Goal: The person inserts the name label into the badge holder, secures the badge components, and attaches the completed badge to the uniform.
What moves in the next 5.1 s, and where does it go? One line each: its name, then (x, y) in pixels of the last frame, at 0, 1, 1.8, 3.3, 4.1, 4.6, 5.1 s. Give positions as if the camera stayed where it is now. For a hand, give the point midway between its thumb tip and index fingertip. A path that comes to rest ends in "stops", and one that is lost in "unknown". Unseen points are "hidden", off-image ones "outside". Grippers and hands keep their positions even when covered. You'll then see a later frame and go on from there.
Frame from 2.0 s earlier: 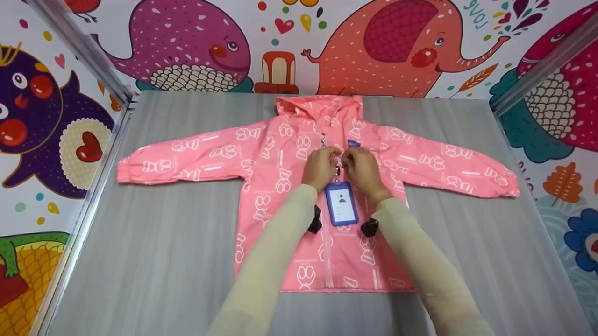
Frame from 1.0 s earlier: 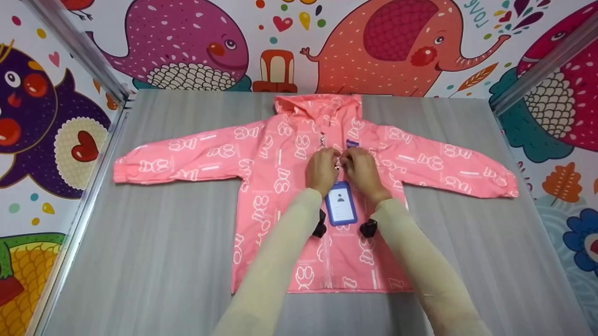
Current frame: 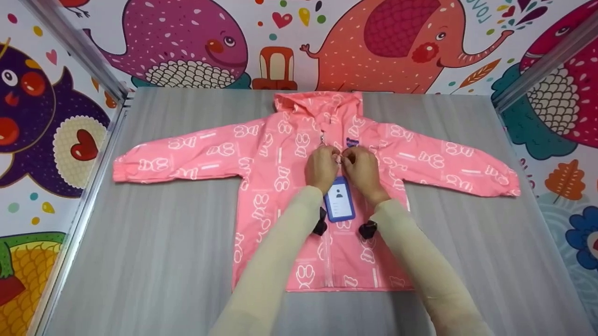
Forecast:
blue badge holder with metal clip: (339, 200) (340, 201) (341, 201) (340, 199) (340, 198) (343, 198) (350, 196)

